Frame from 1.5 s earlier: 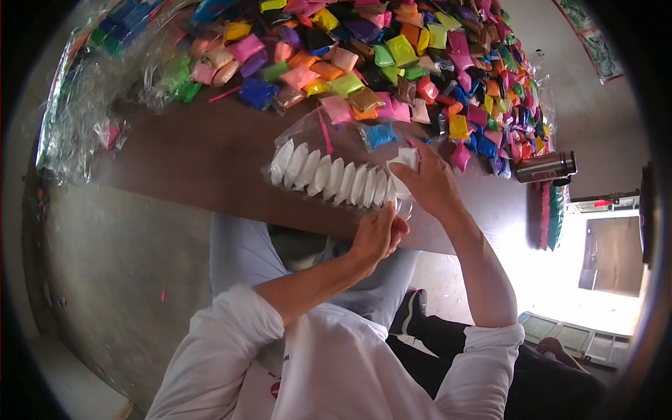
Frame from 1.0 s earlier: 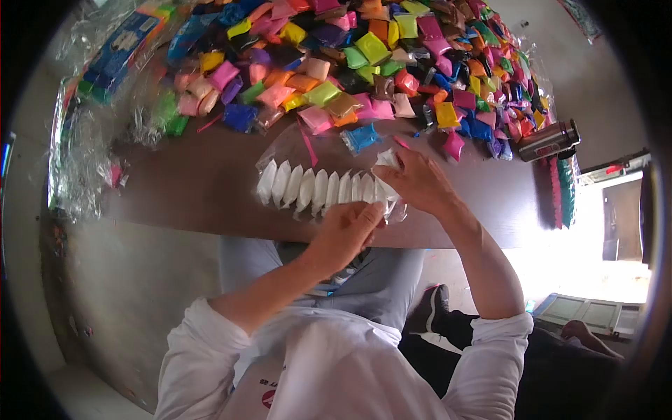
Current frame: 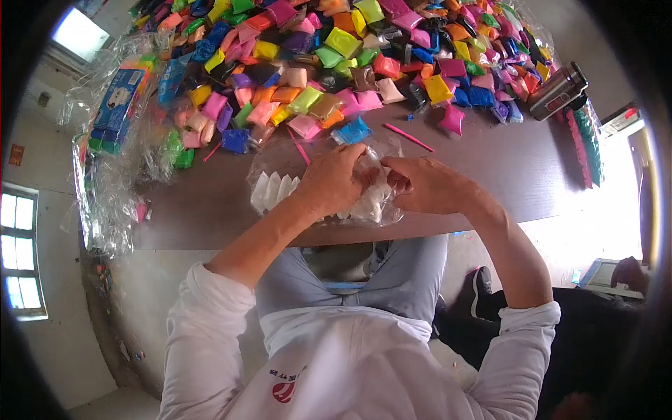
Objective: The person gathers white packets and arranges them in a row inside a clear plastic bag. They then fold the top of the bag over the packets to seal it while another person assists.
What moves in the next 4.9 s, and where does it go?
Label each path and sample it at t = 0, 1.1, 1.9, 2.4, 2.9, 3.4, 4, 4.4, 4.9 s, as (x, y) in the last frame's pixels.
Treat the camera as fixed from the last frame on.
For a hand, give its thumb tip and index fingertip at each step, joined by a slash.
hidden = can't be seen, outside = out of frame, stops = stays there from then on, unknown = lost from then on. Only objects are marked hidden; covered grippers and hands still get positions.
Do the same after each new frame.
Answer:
clear plastic bag of white packets: (328, 193) (320, 197) (320, 195) (318, 193) (323, 207) (323, 214) (324, 210) (320, 211) (313, 212)
left hand: (374, 174)/(364, 148) (374, 180)/(371, 165) (374, 183)/(371, 167) (373, 184)/(371, 171) (377, 190)/(371, 187) (384, 181)/(374, 186) (273, 150)/(282, 168) (221, 218)/(237, 221) (270, 223)/(263, 215)
right hand: (399, 196)/(395, 181) (349, 233)/(372, 227) (375, 217)/(381, 215) (402, 194)/(402, 204) (400, 184)/(398, 192) (396, 174)/(392, 173) (363, 229)/(383, 215) (360, 235)/(383, 219) (349, 246)/(331, 236)

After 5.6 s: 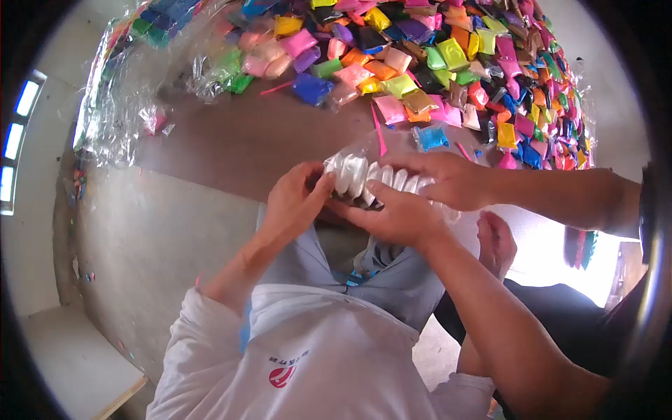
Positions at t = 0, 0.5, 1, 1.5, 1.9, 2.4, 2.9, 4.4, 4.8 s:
left hand: (331, 175)/(324, 172) (337, 167)/(327, 166) (341, 165)/(332, 166) (345, 154)/(339, 148) (349, 147)/(346, 140) (337, 137)/(341, 139) (334, 142)/(339, 144) (341, 175)/(338, 153) (345, 210)/(340, 162)
right hand: (345, 219)/(353, 197) (436, 236)/(444, 207) (379, 215)/(395, 165) (386, 214)/(398, 177) (463, 177)/(480, 158) (472, 176)/(466, 167) (468, 184)/(469, 182) (452, 200)/(459, 182) (451, 199)/(459, 183)

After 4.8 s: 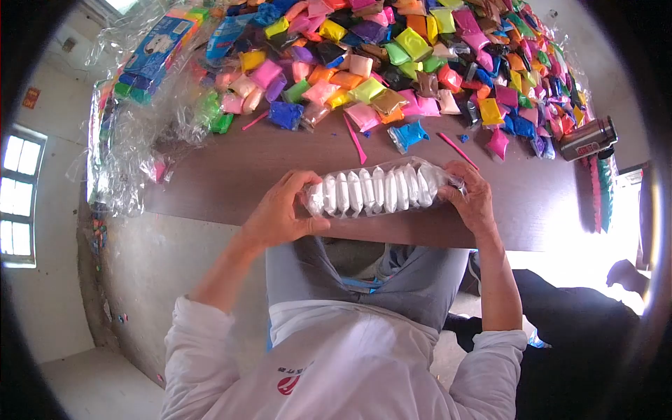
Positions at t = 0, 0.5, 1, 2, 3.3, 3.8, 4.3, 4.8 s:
clear plastic bag of white packets: (375, 190) (377, 191) (377, 190) (374, 193) (376, 197) (382, 182) (378, 175) (381, 175)
left hand: (328, 224)/(317, 180) (322, 212)/(310, 190) (327, 211)/(312, 195) (312, 200)/(306, 185) (329, 234)/(319, 214) (323, 171)/(316, 168) (325, 164)/(318, 168) (328, 165)/(319, 168)
right hand: (438, 192)/(446, 173) (439, 191)/(448, 181) (444, 188)/(449, 181) (442, 190)/(448, 179) (442, 185)/(444, 175) (446, 170)/(451, 171) (449, 167)/(452, 165) (447, 154)/(448, 155)

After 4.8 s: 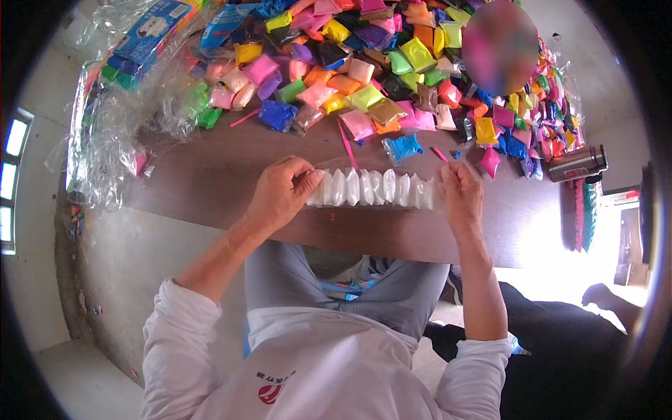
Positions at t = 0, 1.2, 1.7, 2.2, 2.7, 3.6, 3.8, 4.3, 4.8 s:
left hand: (320, 174)/(310, 175) (319, 172)/(310, 175) (317, 172)/(307, 172) (330, 174)/(322, 161) (338, 170)/(329, 167) (339, 213)/(331, 174) (337, 203)/(327, 170) (334, 202)/(329, 171) (333, 205)/(330, 175)
right hand: (441, 171)/(441, 172) (430, 176)/(435, 171) (431, 177)/(428, 174) (430, 176)/(428, 176) (428, 177)/(431, 172) (428, 174)/(428, 169) (429, 175)/(431, 169) (413, 205)/(434, 179) (412, 204)/(414, 162)

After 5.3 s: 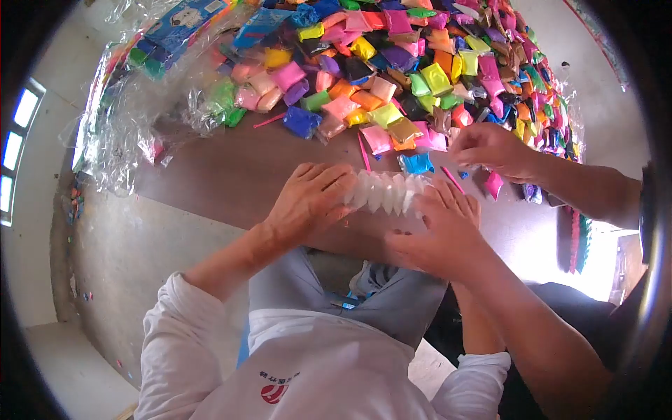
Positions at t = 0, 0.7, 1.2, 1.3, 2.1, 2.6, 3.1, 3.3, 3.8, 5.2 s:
clear plastic bag of white packets: (386, 193) (389, 205) (384, 206) (384, 206) (393, 201) (393, 201) (393, 201) (393, 201) (389, 202) (393, 206)
left hand: (347, 211)/(353, 181) (337, 231)/(351, 214) (335, 233)/(347, 216) (335, 234)/(344, 218) (315, 208)/(315, 201) (298, 183)/(305, 181) (307, 172)/(312, 175) (318, 174)/(322, 176) (344, 202)/(342, 177) (339, 185)/(342, 181)
right hand: (401, 232)/(413, 197) (389, 250)/(394, 243) (384, 247)/(391, 245) (382, 245)/(388, 241) (396, 216)/(395, 206) (424, 226)/(408, 219) (429, 231)/(434, 235) (428, 233)/(431, 233) (419, 246)/(423, 245) (448, 225)/(448, 224)

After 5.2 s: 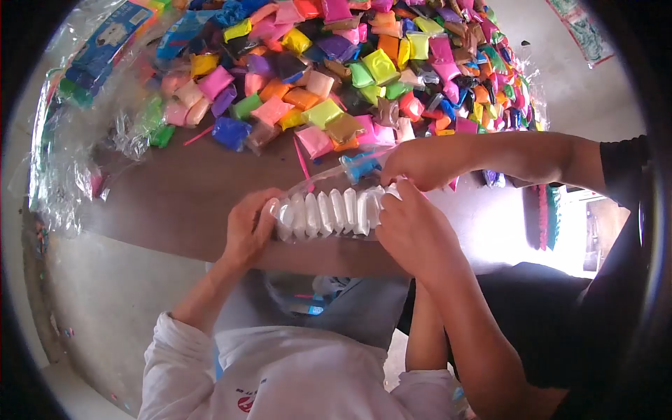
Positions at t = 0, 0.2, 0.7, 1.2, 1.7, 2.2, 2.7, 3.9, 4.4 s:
clear plastic bag of white packets: (341, 210) (345, 211) (346, 214) (337, 221) (345, 223) (343, 225) (350, 227) stops
right hand: (402, 231)/(401, 228) (407, 241)/(406, 242) (404, 248)/(403, 248) (416, 228)/(409, 221) (404, 224)/(394, 210) (399, 218)/(400, 211) (396, 245)/(396, 239) (427, 235)/(410, 237) (429, 232)/(417, 234)

